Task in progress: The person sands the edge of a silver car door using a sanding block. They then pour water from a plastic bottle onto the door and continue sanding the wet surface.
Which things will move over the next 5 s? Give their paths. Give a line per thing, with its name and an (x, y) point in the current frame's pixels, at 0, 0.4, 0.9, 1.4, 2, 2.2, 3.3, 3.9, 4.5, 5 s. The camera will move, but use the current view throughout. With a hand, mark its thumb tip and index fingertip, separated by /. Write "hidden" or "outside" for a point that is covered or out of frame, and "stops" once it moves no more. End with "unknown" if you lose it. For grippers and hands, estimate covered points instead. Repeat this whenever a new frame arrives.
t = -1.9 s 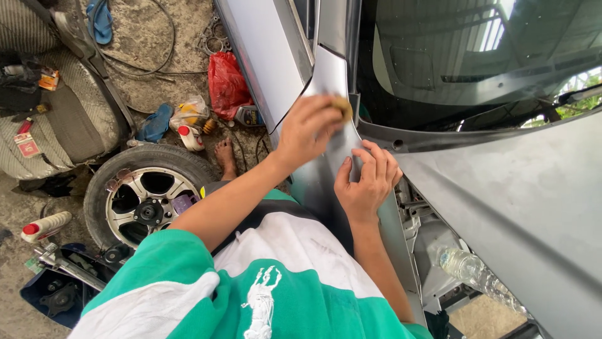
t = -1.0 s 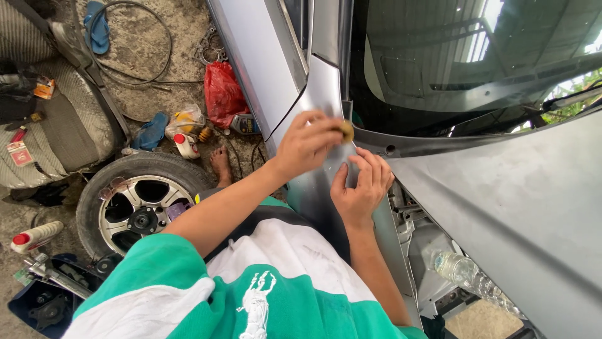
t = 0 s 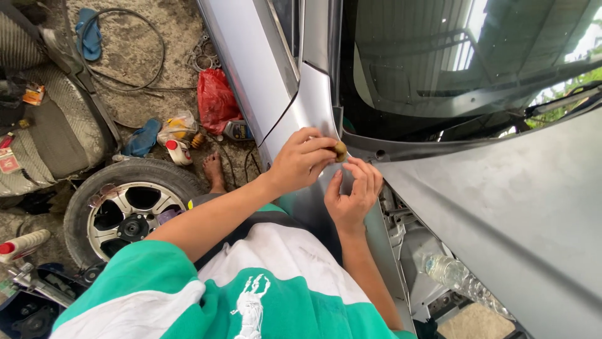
round yellow-brown sanding pad: (340, 151) (343, 147) (312, 98) (345, 141) (325, 105) (345, 159) (348, 161) (341, 122) (327, 108) (344, 150)
left hand: (336, 155)/(334, 158) (340, 153)/(341, 155) (310, 104)/(309, 108) (342, 149)/(341, 153) (322, 111)/(321, 115) (346, 165)/(345, 170) (347, 167)/(349, 169) (339, 129)/(341, 138) (323, 112)/(322, 116) (344, 156)/(341, 161)
right hand: (342, 169)/(344, 165) (343, 169)/(344, 165) (350, 175)/(354, 168) stops

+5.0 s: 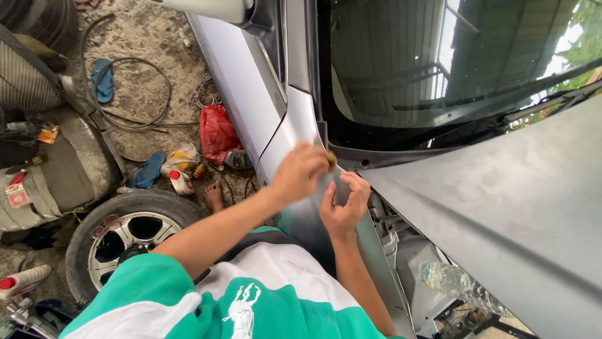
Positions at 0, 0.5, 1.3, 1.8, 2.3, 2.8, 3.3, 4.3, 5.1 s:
round yellow-brown sanding pad: (330, 160) (322, 137) (322, 136) (317, 129) (324, 151) (324, 155) (328, 171) (314, 169) (304, 153)
left hand: (331, 166)/(328, 170) (317, 142)/(317, 149) (322, 142)/(318, 146) (315, 134)/(313, 137) (322, 154)/(318, 155) (325, 161)/(319, 163) (326, 175)/(322, 180) (315, 175)/(311, 178) (302, 145)/(299, 152)

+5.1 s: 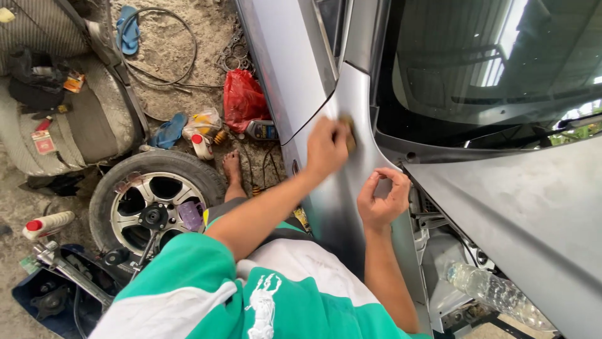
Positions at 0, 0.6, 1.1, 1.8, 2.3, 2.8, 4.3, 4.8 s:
round yellow-brown sanding pad: (347, 136) (341, 113) (340, 139) (382, 216) (397, 225) hidden (474, 258) (409, 237)
clear plastic water bottle with blue cap: (496, 293) (496, 293) (496, 293) (496, 293) (496, 293) (496, 293) (499, 290) (463, 315)
left hand: (346, 128)/(342, 135) (337, 106)/(338, 110) (335, 127)/(332, 136) (378, 222)/(379, 224) (388, 233)/(391, 224) (405, 284)/(404, 278) (479, 255)/(465, 257) (418, 225)/(411, 224)
right hand: (380, 172)/(380, 171) (376, 171)/(376, 171) (390, 175)/(387, 176) (411, 230)/(407, 226) (376, 239)/(378, 236) (433, 284)/(431, 282) (487, 265)/(522, 313) (450, 292)/(478, 313)

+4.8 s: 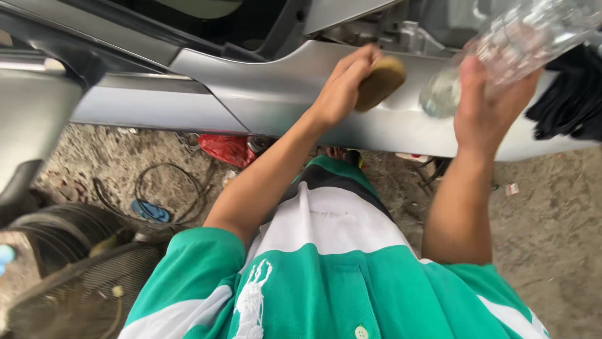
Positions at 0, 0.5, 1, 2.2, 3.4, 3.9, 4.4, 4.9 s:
round yellow-brown sanding pad: (380, 82) (266, 176) (276, 190) (539, 221) (268, 149) (304, 150) (481, 40) (490, 17)
clear plastic water bottle with blue cap: (508, 52) (285, 205) (305, 222) (576, 268) (348, 184) (377, 189) (582, 62) outside
left hand: (370, 66)/(366, 74) (266, 159)/(270, 167) (280, 176)/(280, 180) (574, 221)/(538, 207) (276, 141)/(283, 135) (313, 140)/(313, 142) (493, 51)/(477, 35) (499, 3)/(486, 4)
right hand: (472, 56)/(518, 30) (260, 202)/(292, 202) (283, 214)/(318, 220) (576, 255)/(574, 270) (319, 189)/(351, 172) (354, 193)/(383, 178) (515, 66)/(590, 41) outside

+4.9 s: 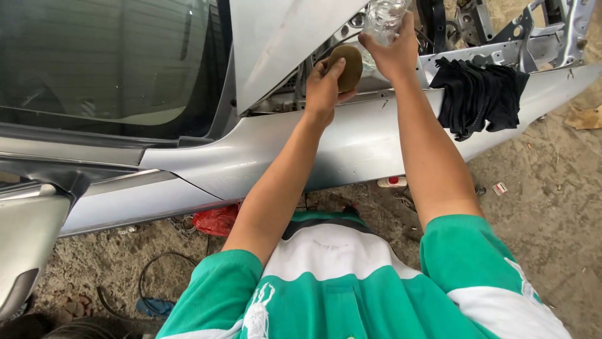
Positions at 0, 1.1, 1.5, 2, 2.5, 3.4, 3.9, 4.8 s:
round yellow-brown sanding pad: (345, 69) (343, 138) (328, 164) (326, 188) (332, 182) (378, 180) (368, 174) (263, 174)
clear plastic water bottle with blue cap: (383, 24) (362, 32) (362, 32) hidden hidden hidden hidden hidden
left hand: (342, 60)/(342, 61) (331, 134)/(341, 122) (318, 168)/(321, 154) (290, 177)/(285, 170) (309, 187)/(301, 177) (335, 202)/(334, 196) (300, 208)/(299, 204) (244, 215)/(236, 212)
right hand: (360, 34)/(389, 18) (342, 139)/(348, 136) (332, 171)/(327, 163) (327, 201)/(318, 191) (322, 192)/(331, 191) (372, 186)/(373, 183) (364, 175)/(369, 172) (266, 184)/(251, 170)

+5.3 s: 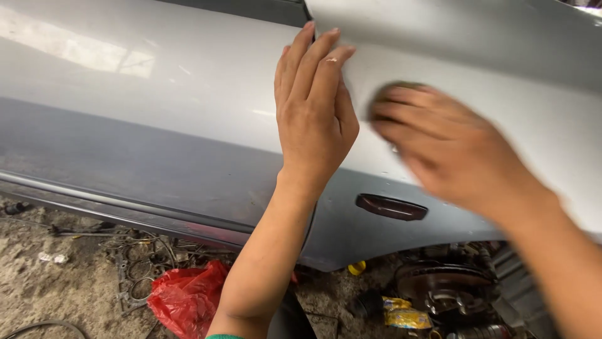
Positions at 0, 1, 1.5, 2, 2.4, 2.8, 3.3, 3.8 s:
round yellow-brown sanding pad: (395, 106) (411, 27) (365, 3) (342, 45) (411, 78) (383, 78) (384, 184) (467, 136)
left hand: (323, 82)/(351, 54) (337, 51)/(343, 29) (309, 52)/(306, 5) (275, 56)/(280, 14) (299, 52)/(310, 23) (338, 57)/(343, 49) (352, 66)/(339, 86) (378, 77)/(378, 71)
right hand: (394, 143)/(373, 126) (393, 40)/(381, 37) (363, 20)/(362, 16) (351, 68)/(338, 75) (406, 109)/(403, 100) (386, 103)/(374, 97) (391, 199)/(377, 185) (493, 175)/(480, 148)

